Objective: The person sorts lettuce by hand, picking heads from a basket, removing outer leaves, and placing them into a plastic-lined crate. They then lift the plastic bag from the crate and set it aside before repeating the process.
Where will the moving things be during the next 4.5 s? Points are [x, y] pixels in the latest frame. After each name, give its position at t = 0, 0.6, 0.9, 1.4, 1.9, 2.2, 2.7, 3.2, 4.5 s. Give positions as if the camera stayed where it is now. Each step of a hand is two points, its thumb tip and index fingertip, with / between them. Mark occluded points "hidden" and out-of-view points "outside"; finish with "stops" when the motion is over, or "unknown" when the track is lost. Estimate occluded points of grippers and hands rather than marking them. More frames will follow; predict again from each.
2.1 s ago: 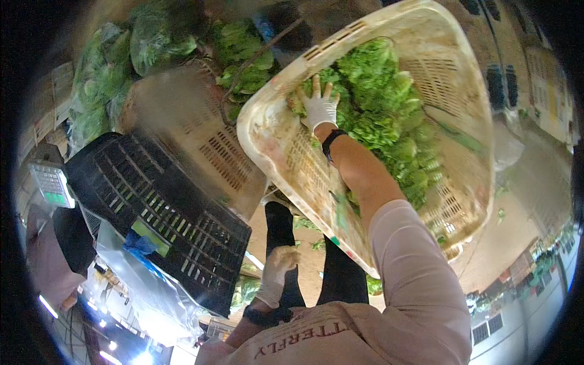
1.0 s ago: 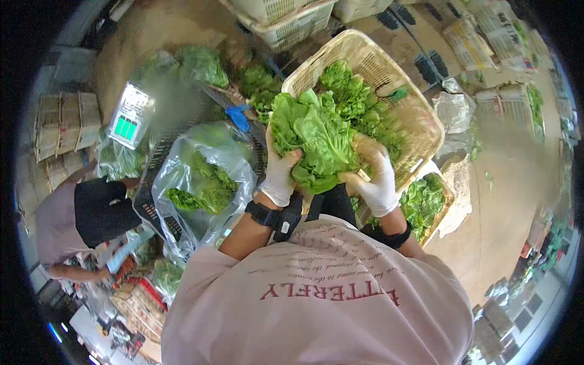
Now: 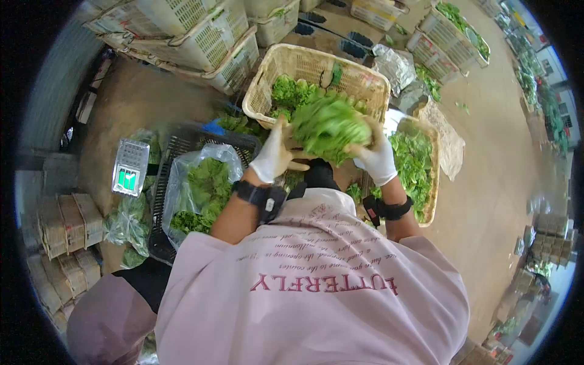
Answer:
green lettuce head: [328, 128] [241, 146] [245, 146] [184, 199] [212, 198] [205, 208] [221, 187] [211, 200] hidden
left hand: [283, 115]/[307, 126] [209, 161]/[228, 142] [225, 166]/[233, 150] [184, 227]/[171, 216] [198, 202]/[192, 193] [195, 211]/[192, 206] [210, 183]/[211, 186] [219, 214]/[209, 213] [238, 133]/[239, 126]
right hand: [347, 148]/[361, 117] [283, 135]/[281, 127] [303, 125]/[300, 119] [296, 140]/[295, 133] [211, 186]/[215, 178] [225, 168]/[213, 163] [219, 169]/[213, 163] [223, 191]/[208, 183] [279, 105]/[278, 104]

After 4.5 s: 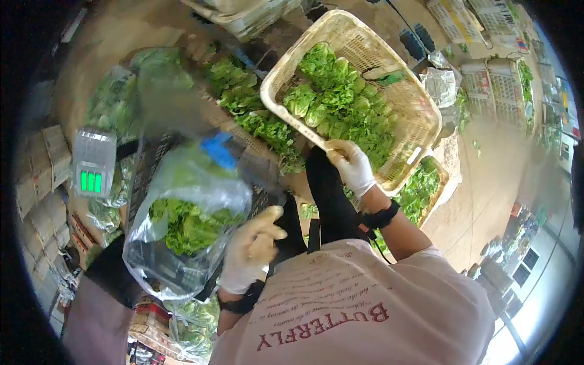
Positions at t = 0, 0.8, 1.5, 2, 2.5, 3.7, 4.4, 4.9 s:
green lettuce head: [339, 96] [347, 84] [359, 153] [351, 318] [410, 338] [440, 310] [445, 317] [396, 320]
left hand: [273, 244]/[272, 215] [332, 139]/[318, 125] [346, 162]/[328, 137] [355, 317]/[347, 287] [410, 335]/[428, 310] [453, 290]/[470, 257] [448, 311]/[450, 264] [345, 296]/[384, 263]
right hand: [331, 155]/[328, 147] [357, 94]/[360, 85] [392, 135]/[392, 122] [370, 300]/[373, 287] [435, 263]/[440, 251] [446, 240]/[446, 226] [457, 270]/[455, 258] [453, 283]/[436, 237]

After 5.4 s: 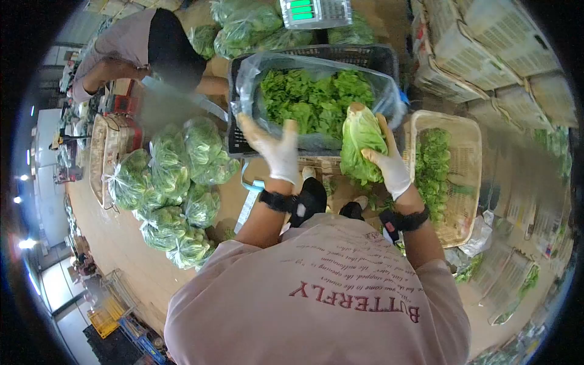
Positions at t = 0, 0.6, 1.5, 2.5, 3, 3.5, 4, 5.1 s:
clear plastic bag: [315, 100] [294, 97] [301, 94] [296, 84] [291, 74] [311, 106] [334, 107] [334, 107]
green lettuce head: [362, 144] [266, 104] [259, 104] hidden hidden hidden hidden hidden
green lettuce head: hidden hidden hidden hidden hidden hidden [452, 138] [454, 153]
left hand: [291, 124]/[242, 116] [228, 133]/[231, 130] [225, 89]/[229, 85] [191, 33]/[220, 37] [121, 66]/[177, 44] [218, 91]/[227, 97] [415, 78]/[413, 71] [450, 145]/[445, 128]
right hand: [363, 153]/[375, 118] [276, 119]/[277, 106] [336, 42]/[346, 28] [415, 21]/[405, 30] [453, 43]/[450, 30] [392, 107]/[403, 97] [441, 157]/[435, 154] [464, 159]/[452, 154]

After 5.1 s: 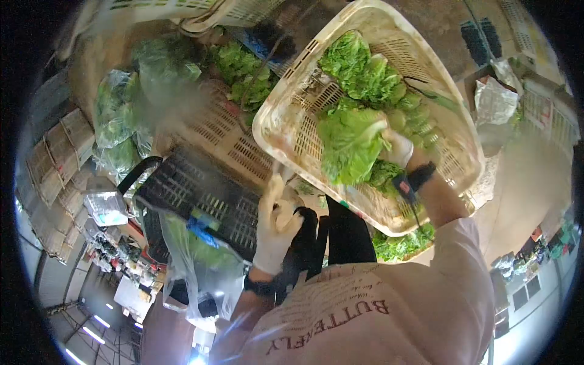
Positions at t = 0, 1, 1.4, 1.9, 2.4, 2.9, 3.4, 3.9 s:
clear plastic bag: [203, 265] [203, 265] [203, 265] [188, 273] [201, 260] stops
green lettuce head: [351, 143] [296, 343] [203, 321] [205, 255] hidden hidden hidden hidden
green lettuce head: [338, 150] [338, 150] [338, 150] [338, 150] [338, 150] [338, 123] [347, 149] [310, 347]
left hand: [301, 215]/[274, 179] [280, 353]/[290, 341] [198, 333]/[196, 320] [229, 273]/[214, 256] [235, 259]/[230, 242] [250, 293]/[256, 293] [283, 270]/[285, 259] [314, 336]/[305, 330]
right hand: [383, 131]/[358, 125] outside [245, 349]/[246, 360] [209, 345]/[201, 337] [233, 353]/[219, 340] [338, 137]/[320, 123] [352, 147]/[358, 120] [344, 361]/[339, 327]

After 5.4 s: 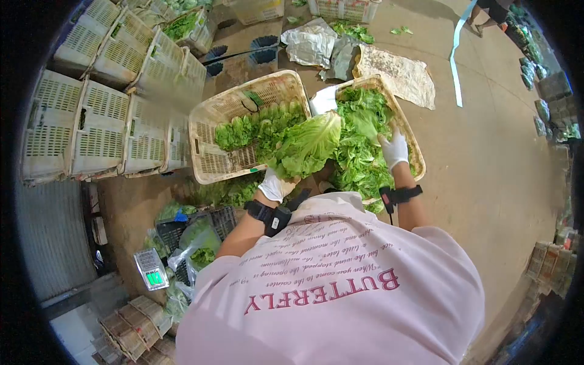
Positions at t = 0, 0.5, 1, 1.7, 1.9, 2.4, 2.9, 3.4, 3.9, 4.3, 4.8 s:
clear plastic bag: [196, 251] [196, 251] [196, 251] [196, 251] [196, 251] [191, 277] [194, 250] stops
green lettuce head: [306, 146] [312, 156] [293, 160] [192, 274] [197, 298] [187, 253] [202, 245] hidden hidden hidden hidden
green lettuce head: hidden hidden hidden hidden hidden hidden hidden hidden [261, 131] [264, 131] [234, 137]
left hand: [279, 145]/[300, 140] [301, 150]/[316, 144] [289, 178]/[295, 158] [198, 291]/[173, 267] [199, 298]/[194, 290] [183, 251]/[179, 254] [187, 233]/[182, 234] [186, 254]/[183, 255] [265, 277]/[271, 279] [235, 191]/[240, 192] [217, 143]/[220, 152]
right hand: [381, 136]/[392, 123] [337, 142]/[333, 131] [386, 111]/[376, 107] [190, 274]/[178, 251] [171, 282]/[140, 268] [152, 271]/[148, 261] [161, 268]/[158, 266] [211, 192]/[210, 187] [257, 124]/[268, 122] [258, 126]/[269, 118] [238, 128]/[244, 126]

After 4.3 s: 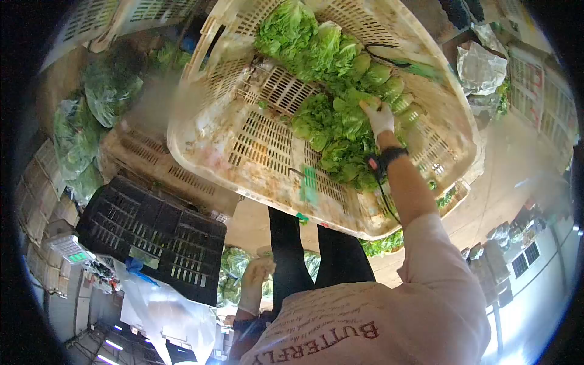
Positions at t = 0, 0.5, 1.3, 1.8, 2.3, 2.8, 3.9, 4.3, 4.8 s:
clear plastic bag: [166, 315] [166, 315] [166, 315] [166, 315] [166, 315] [166, 315] [158, 350] [159, 358] [155, 348]
green lettuce head: [356, 114] [341, 189] outside outside outside outside [174, 301] [169, 306] [159, 338]
loose lettuce leaf: hidden hidden outside [387, 324] hidden hidden hidden hidden hidden
left hand: [262, 267]/[268, 263] [308, 219]/[275, 171] [285, 349]/[294, 325] outside/[322, 356] outside outside outside/[164, 345] outside/[163, 348] [166, 360]/[162, 351]
right hand: [361, 104]/[380, 103] [375, 222]/[374, 178] outside [384, 328]/[408, 316] outside/[354, 350] outside [162, 280]/[151, 272] [167, 284]/[154, 282] [123, 345]/[115, 331]

